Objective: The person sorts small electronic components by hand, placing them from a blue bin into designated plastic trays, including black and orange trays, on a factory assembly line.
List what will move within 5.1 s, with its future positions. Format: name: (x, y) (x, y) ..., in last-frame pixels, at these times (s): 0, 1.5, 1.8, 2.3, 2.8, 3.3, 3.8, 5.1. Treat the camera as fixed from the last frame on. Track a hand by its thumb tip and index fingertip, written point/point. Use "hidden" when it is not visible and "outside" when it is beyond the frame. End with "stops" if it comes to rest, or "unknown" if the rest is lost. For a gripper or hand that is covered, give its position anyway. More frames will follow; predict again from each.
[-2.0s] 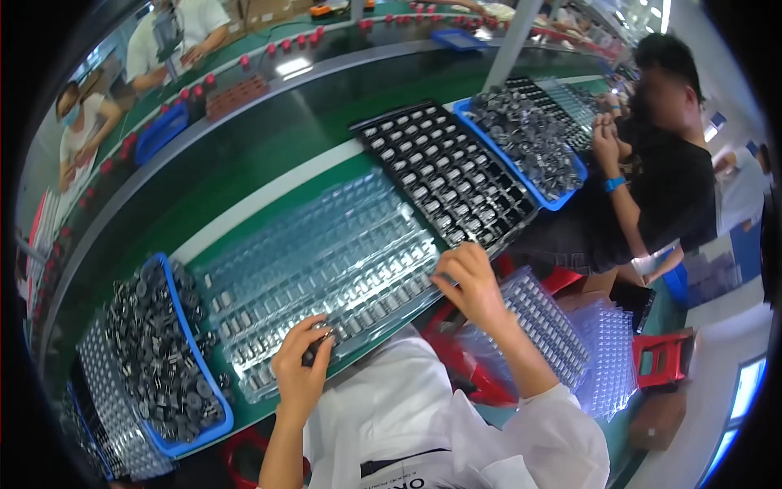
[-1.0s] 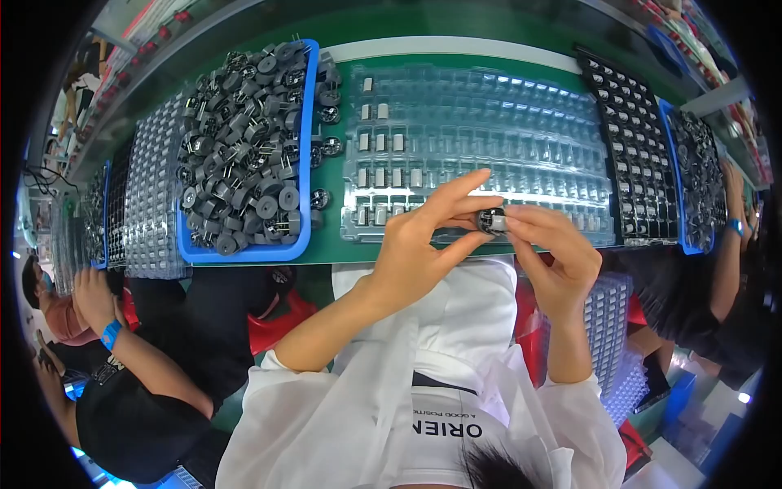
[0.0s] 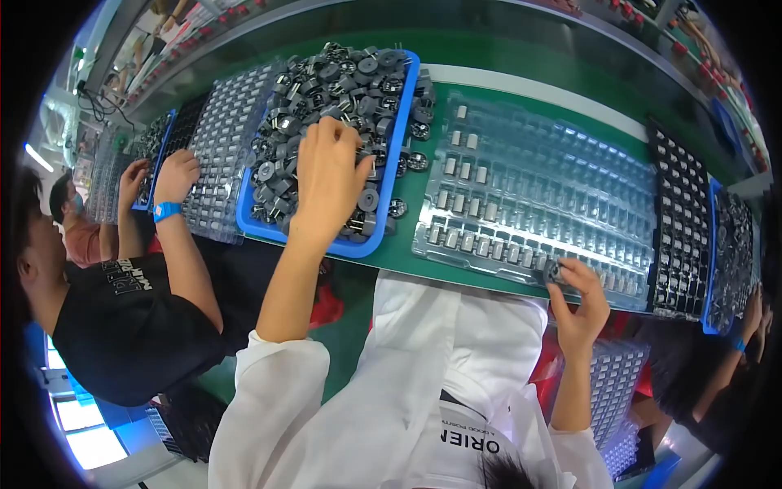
round gray plug base: (553, 270) (688, 287) hidden hidden hidden hidden hidden hidden
small silver component: (557, 270) (689, 287) hidden hidden hidden hidden hidden hidden
round gray plug base: hidden (537, 241) (547, 251) (555, 244) (560, 256) (558, 270) (553, 270) hidden
small silver component: hidden hidden hidden (625, 275) (586, 270) (566, 272) (559, 271) hidden
left hand: (365, 161)/(362, 143) (530, 258)/(548, 221) (540, 263)/(550, 242) (551, 255)/(564, 242) (548, 274)/(565, 252) (547, 283)/(563, 230) (538, 280)/(559, 235) (505, 216)/(520, 193)
right hand: (552, 285)/(564, 268) (687, 295)/(690, 287) (674, 294)/(678, 279) (626, 283)/(632, 271) (584, 283)/(594, 265) (574, 286)/(579, 274) (557, 285)/(561, 268) (637, 300)/(645, 279)

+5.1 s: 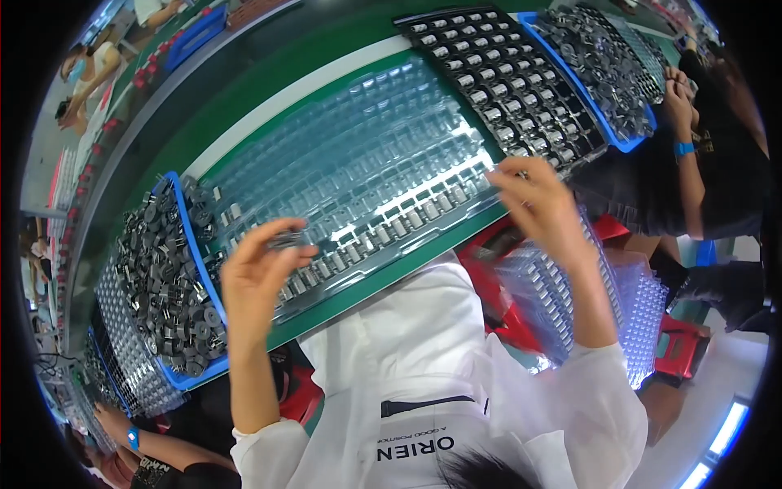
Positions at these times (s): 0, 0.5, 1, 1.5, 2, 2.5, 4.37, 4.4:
round gray plug base: (291, 241) (361, 233) (372, 253) (372, 263) (374, 252) (488, 189) hidden hidden
small silver component: hidden (458, 197) (399, 236) (380, 257) (379, 247) (492, 187) hidden hidden
left hand: (293, 255)/(291, 224) (363, 244)/(363, 228) (373, 273)/(348, 220) (376, 281)/(344, 224) (286, 281)/(273, 249) (194, 298)/(182, 295) (385, 268)/(371, 225) (384, 271)/(364, 222)
right hand: (508, 196)/(496, 172) (463, 205)/(465, 193) (416, 252)/(402, 233) (401, 261)/(386, 253) (396, 267)/(378, 254) (504, 205)/(504, 186) (426, 249)/(412, 230) (424, 253)/(410, 235)

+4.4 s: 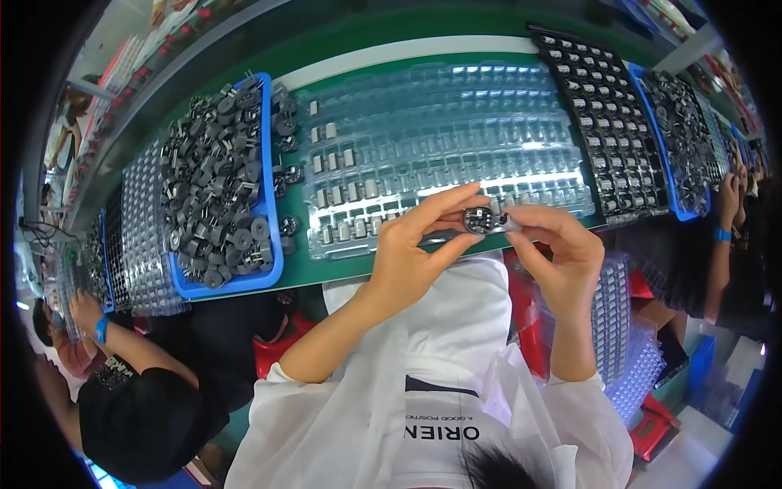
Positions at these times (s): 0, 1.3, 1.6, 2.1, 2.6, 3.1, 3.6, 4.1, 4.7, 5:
round gray plug base: (479, 220) (472, 218) (530, 219) (663, 191) (656, 181) hidden hidden hidden hidden hidden
small silver component: (508, 221) (477, 216) (534, 217) (665, 191) (658, 180) hidden hidden hidden hidden hidden
round gray plug base: hidden hidden hidden hidden (256, 149) (451, 194) (467, 189) (451, 222) (448, 228) (445, 224)
small silver component: hidden hidden hidden hidden hidden (517, 199) (520, 199) (464, 222) (454, 226) (450, 222)
left hand: (470, 238)/(472, 186) (403, 215)/(402, 168) (233, 173)/(224, 156) (182, 148)/(182, 143) (244, 156)/(248, 142) (446, 209)/(454, 196) (464, 212)/(471, 196) (447, 241)/(438, 182) (447, 246)/(445, 191) (397, 227)/(401, 182)
right hand: (513, 234)/(512, 212) (488, 238)/(486, 216) (536, 236)/(541, 215) (664, 200)/(670, 188) (660, 190)/(659, 181) (520, 215)/(522, 192) (523, 207)/(523, 189) (483, 236)/(475, 219) (473, 239)/(467, 225) (458, 242)/(454, 221)

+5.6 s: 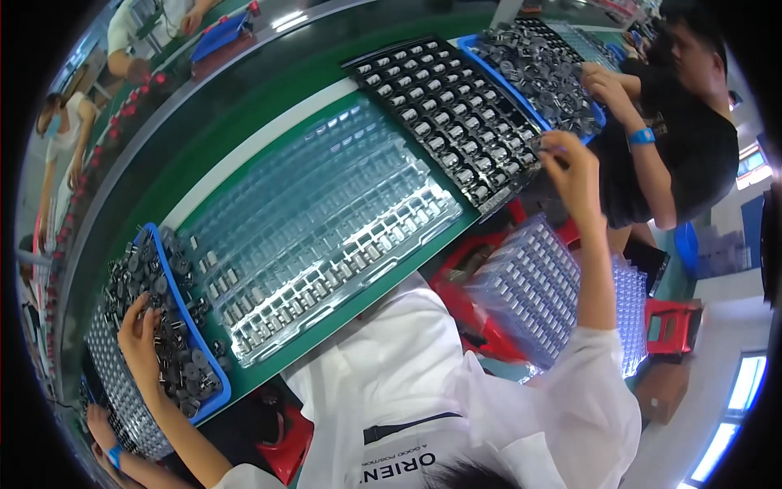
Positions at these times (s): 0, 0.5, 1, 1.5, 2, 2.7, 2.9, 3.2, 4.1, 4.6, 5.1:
round gray plug base: hidden (186, 288) (326, 262) (319, 263) (318, 267) (325, 294) (324, 295) (317, 294) (523, 117) (520, 115) hidden
small silver component: hidden hidden hidden (371, 251) (356, 261) (329, 289) (329, 290) (320, 289) (525, 116) (521, 114) hidden
round gray plug base: hidden hidden hidden hidden hidden hidden hidden hidden hidden (220, 283) (316, 270)
left hand: (151, 311)/(146, 294) (193, 299)/(190, 286) (329, 278)/(327, 263) (324, 275)/(322, 263) (323, 283)/(317, 262) (334, 309)/(299, 262) (333, 309)/(298, 264) (322, 312)/(292, 264) (137, 304)/(134, 287) (219, 294)/(214, 266) (323, 285)/(321, 268)
right hand: (539, 159)/(543, 146) (544, 149)/(542, 144) (384, 265)/(367, 240) (376, 261)/(374, 245) (365, 264)/(353, 249) (351, 291)/(335, 286) (349, 290)/(332, 287) (342, 300)/(322, 288) (529, 123)/(527, 109) (527, 123)/(521, 112) (381, 271)/(365, 252)

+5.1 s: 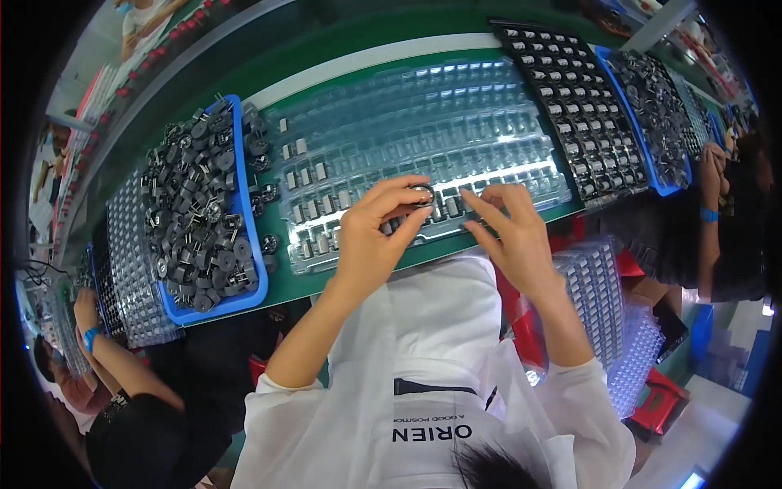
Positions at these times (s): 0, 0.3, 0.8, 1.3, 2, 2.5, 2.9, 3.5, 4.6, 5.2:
round gray plug base: (420, 197) (423, 192) (423, 194) (424, 193) (434, 228) (433, 231) (425, 233) (450, 209) (616, 126) hidden
small silver component: hidden (472, 202) (472, 202) (470, 203) (448, 225) (441, 228) (431, 229) (454, 208) (617, 126) hidden
left hand: (421, 215)/(426, 197) (424, 209)/(429, 193) (426, 210)/(429, 195) (426, 209)/(428, 192) (431, 247)/(417, 183) (433, 248)/(423, 188) (427, 249)/(418, 190) (229, 227)/(227, 205) (224, 143)/(227, 107) (483, 25)/(479, 16)
right hand: (479, 223)/(473, 198) (475, 214)/(476, 200) (473, 213)/(479, 199) (472, 211)/(473, 197) (467, 234)/(458, 218) (460, 236)/(452, 225) (450, 241)/(440, 232) (462, 228)/(466, 207) (617, 130)/(618, 124) (629, 210)/(644, 202)

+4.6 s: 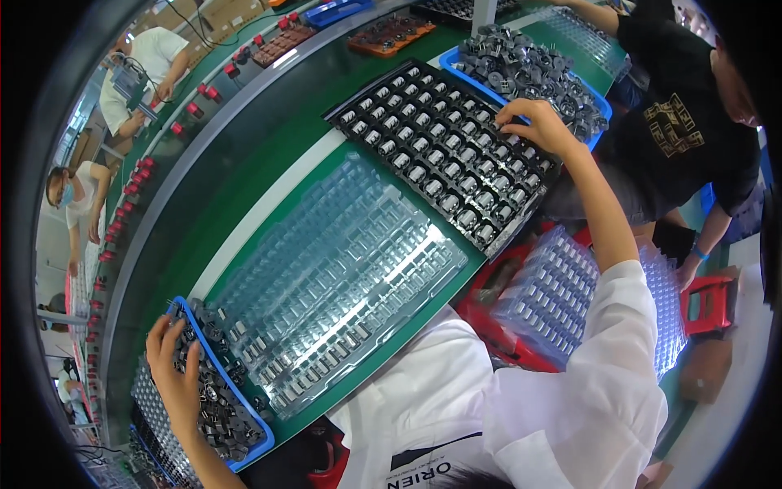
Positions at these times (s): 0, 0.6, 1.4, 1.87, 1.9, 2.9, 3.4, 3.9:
black tray filled with assembled parts: (446, 153) (446, 153) (372, 106) (232, 168) (232, 167) (243, 231) stops
empty black compartment tray: hidden hidden hidden hidden hidden (581, 483) (581, 476) (589, 468)
left hand: (191, 348)/(178, 324) (333, 116)/(328, 106) (278, 105)/(283, 108) (189, 239)/(193, 239) (190, 243)/(193, 243) (362, 190)/(379, 137) (478, 301)/(526, 255) (562, 476)/(578, 469)
right hand: (505, 129)/(504, 122) (554, 206)/(568, 184) (490, 131)/(502, 103) (291, 108)/(287, 102) (288, 110)/(283, 104) (604, 420)/(608, 425) (598, 444)/(595, 453) (606, 454)/(600, 459)

